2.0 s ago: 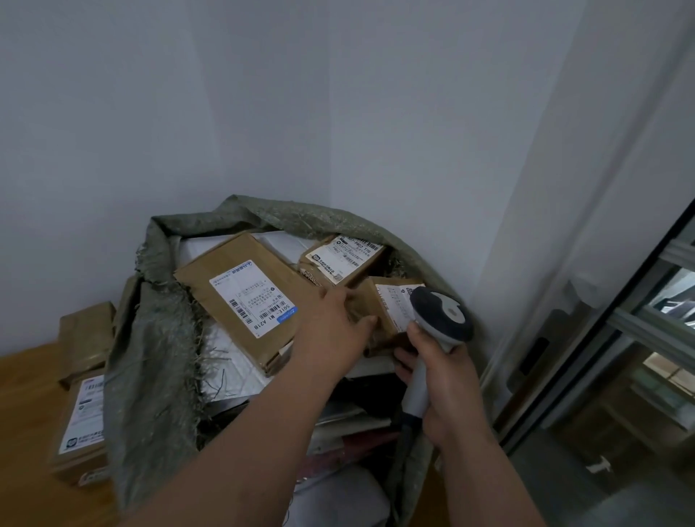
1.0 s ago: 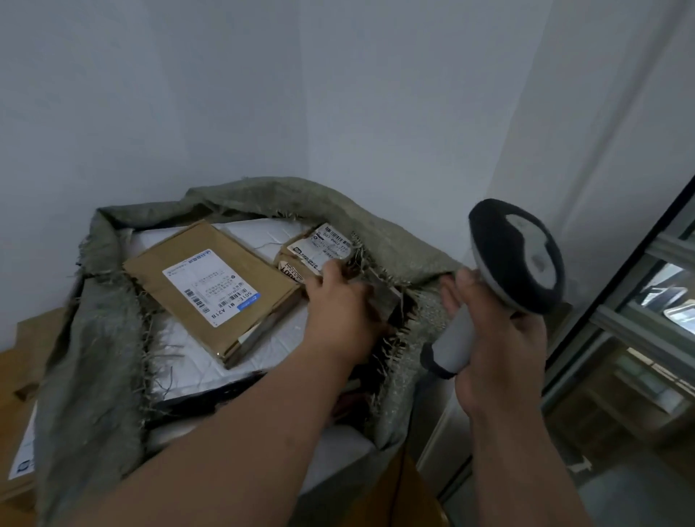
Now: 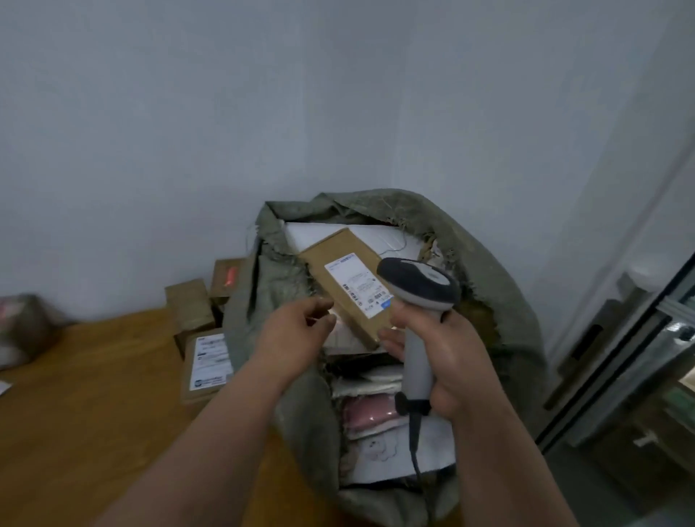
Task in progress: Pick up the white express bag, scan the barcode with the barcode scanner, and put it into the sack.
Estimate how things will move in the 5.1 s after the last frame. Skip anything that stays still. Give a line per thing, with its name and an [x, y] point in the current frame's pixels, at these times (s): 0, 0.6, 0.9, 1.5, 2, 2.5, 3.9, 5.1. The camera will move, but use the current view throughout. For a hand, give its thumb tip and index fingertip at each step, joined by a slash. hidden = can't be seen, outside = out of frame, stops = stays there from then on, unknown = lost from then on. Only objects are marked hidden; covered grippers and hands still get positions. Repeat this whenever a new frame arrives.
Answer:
gray and black barcode scanner: [419, 302] [78, 377] outside outside outside outside outside [45, 485]
left hand: [331, 313]/[333, 300] outside/[4, 428] outside outside outside outside outside outside
right hand: [391, 304]/[393, 295] [25, 390]/[56, 385] outside outside outside outside outside outside/[22, 491]

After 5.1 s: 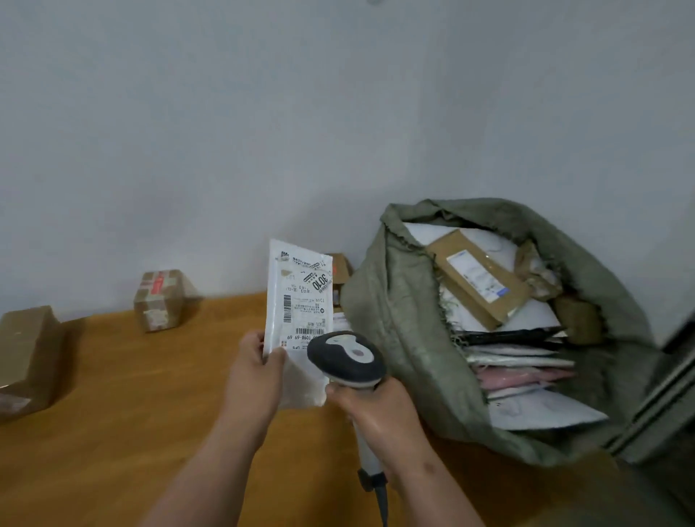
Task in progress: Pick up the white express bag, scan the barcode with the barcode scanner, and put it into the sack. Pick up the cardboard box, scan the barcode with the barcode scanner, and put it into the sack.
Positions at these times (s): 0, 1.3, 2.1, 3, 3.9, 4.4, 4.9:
gray and black barcode scanner: [350, 373] [616, 347] [470, 330] [135, 351] [60, 368] [88, 359] [155, 337]
white express bag: [299, 323] [579, 336] [581, 337] hidden hidden hidden hidden
long cardboard box: [27, 361] [27, 361] [27, 361] [27, 361] [33, 352] [42, 377] [127, 346]
left hand: [279, 346]/[283, 337] [530, 361]/[510, 348] [393, 337]/[385, 324] [51, 430]/[14, 432] [58, 369]/[6, 364] outside/[5, 399] [65, 404]/[108, 393]
right hand: [326, 389]/[331, 376] [590, 350]/[590, 358] [453, 338]/[451, 331] [102, 362]/[119, 365] [38, 379]/[46, 375] [63, 364]/[78, 359] [108, 354]/[131, 340]

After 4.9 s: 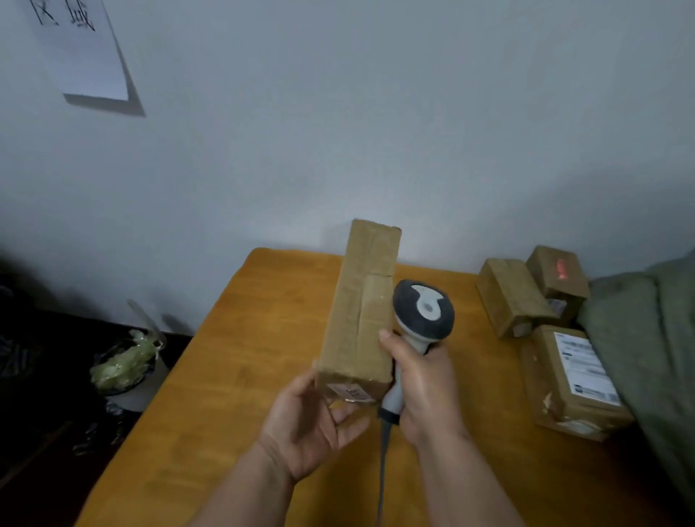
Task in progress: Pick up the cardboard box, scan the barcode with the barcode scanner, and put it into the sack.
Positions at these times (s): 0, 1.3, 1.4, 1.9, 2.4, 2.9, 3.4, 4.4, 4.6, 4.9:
gray and black barcode scanner: [420, 326] [432, 372] [428, 376] [421, 379] [415, 370] [421, 365] [438, 369] [537, 443] [532, 480] [492, 526]
long cardboard box: [361, 310] [304, 300] [303, 296] [304, 298] [305, 297] [310, 297] [320, 302] [354, 327] [341, 328] [317, 338]
left hand: [327, 364]/[351, 358] [269, 363]/[312, 356] [266, 362]/[309, 353] [268, 366]/[308, 356] [269, 364]/[306, 353] [275, 365]/[310, 354] [288, 368]/[323, 358] [321, 408]/[354, 389] [307, 413]/[345, 389] [277, 430]/[324, 403]
right hand: [376, 331]/[389, 317] [393, 398]/[394, 388] [385, 404]/[388, 391] [382, 415]/[380, 399] [376, 405]/[377, 398] [382, 399]/[383, 392] [399, 399]/[399, 398] [501, 487]/[481, 464] outside/[474, 489] outside

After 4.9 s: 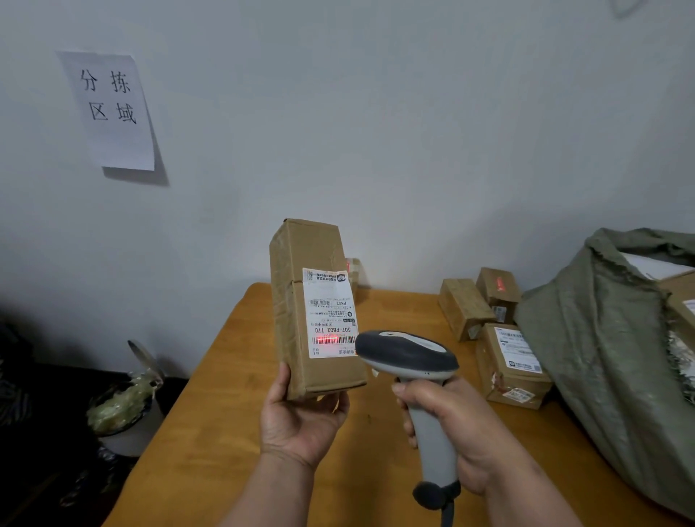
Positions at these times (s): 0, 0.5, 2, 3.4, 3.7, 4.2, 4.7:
gray and black barcode scanner: [412, 371] [413, 401] outside outside outside [630, 353] [529, 359]
long cardboard box: [316, 309] [319, 314] outside [680, 283] outside stops
left hand: [295, 360]/[322, 353] [289, 377]/[320, 369] outside outside/[691, 311] outside/[670, 329] [559, 361]/[535, 349] [484, 365]/[471, 361]
right hand: [386, 395]/[387, 387] [384, 429]/[386, 426] outside outside outside [611, 358]/[609, 363] [514, 359]/[528, 358]

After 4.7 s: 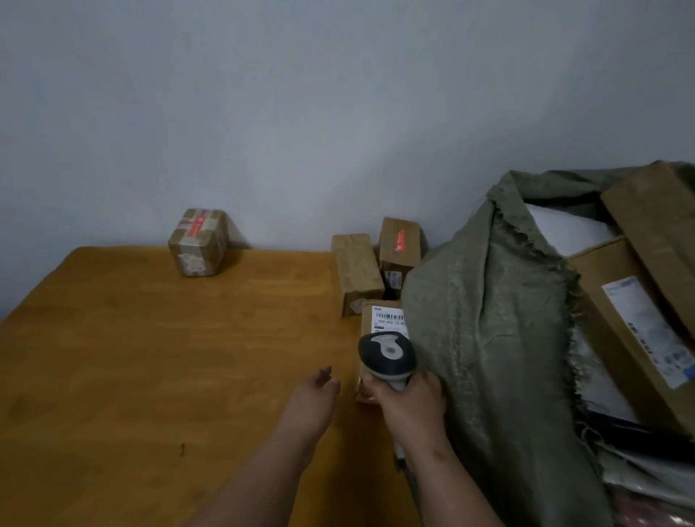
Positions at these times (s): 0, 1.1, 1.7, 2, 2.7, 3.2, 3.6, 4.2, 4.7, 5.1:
gray and black barcode scanner: [389, 365] [357, 380] [340, 384] [339, 390] [366, 413] [389, 468] [413, 512] [503, 504] outside outside
wide cardboard box with large white label: [382, 342] [317, 377] [303, 377] [302, 382] [292, 381] [299, 400] [307, 416] [342, 405] [594, 457] outside
green woven sack: [565, 353] [565, 353] [565, 353] [565, 353] [565, 353] [565, 353] [565, 353] [565, 353] [565, 353] [568, 374]
left hand: [332, 374]/[325, 361] [284, 395]/[300, 405] [290, 387]/[283, 386] [291, 411]/[269, 395] [296, 475]/[243, 396] [309, 526]/[245, 419] outside/[249, 438] outside/[298, 425] outside/[525, 469] [631, 491]/[567, 401]
right hand: [363, 371]/[393, 359] [329, 385]/[354, 382] [314, 390]/[325, 375] [311, 398]/[327, 378] [335, 436]/[337, 413] [354, 488]/[358, 468] outside/[371, 517] [437, 519]/[466, 465] outside outside

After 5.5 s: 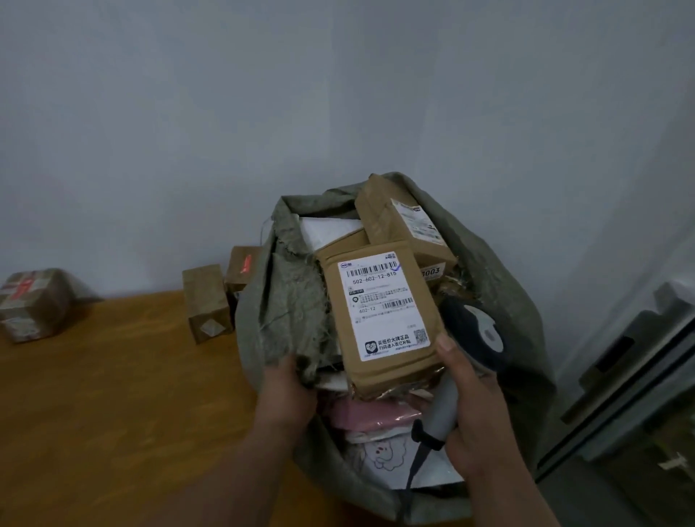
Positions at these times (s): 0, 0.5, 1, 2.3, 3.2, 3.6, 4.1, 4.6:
gray and black barcode scanner: [469, 350] [396, 297] [337, 315] [122, 322] [179, 308] [107, 324] outside outside
wide cardboard box with large white label: [383, 316] [321, 280] [273, 297] [276, 309] hidden hidden hidden hidden
narrow cardboard box with blue and white label: [206, 303] [206, 303] [206, 303] [206, 303] [181, 296] [97, 334] [12, 364] outside
green woven sack: [393, 348] [414, 329] [404, 325] [317, 325] stops
left hand: [314, 385]/[302, 362] [225, 265]/[234, 256] [205, 283]/[208, 278] [9, 402]/[12, 403] [155, 310]/[159, 314] [83, 332]/[91, 349] outside/[10, 394] outside
right hand: [433, 343]/[438, 325] [357, 281]/[378, 282] [302, 314]/[330, 311] [98, 344]/[105, 343] [161, 321]/[174, 311] [74, 339]/[88, 332] outside outside

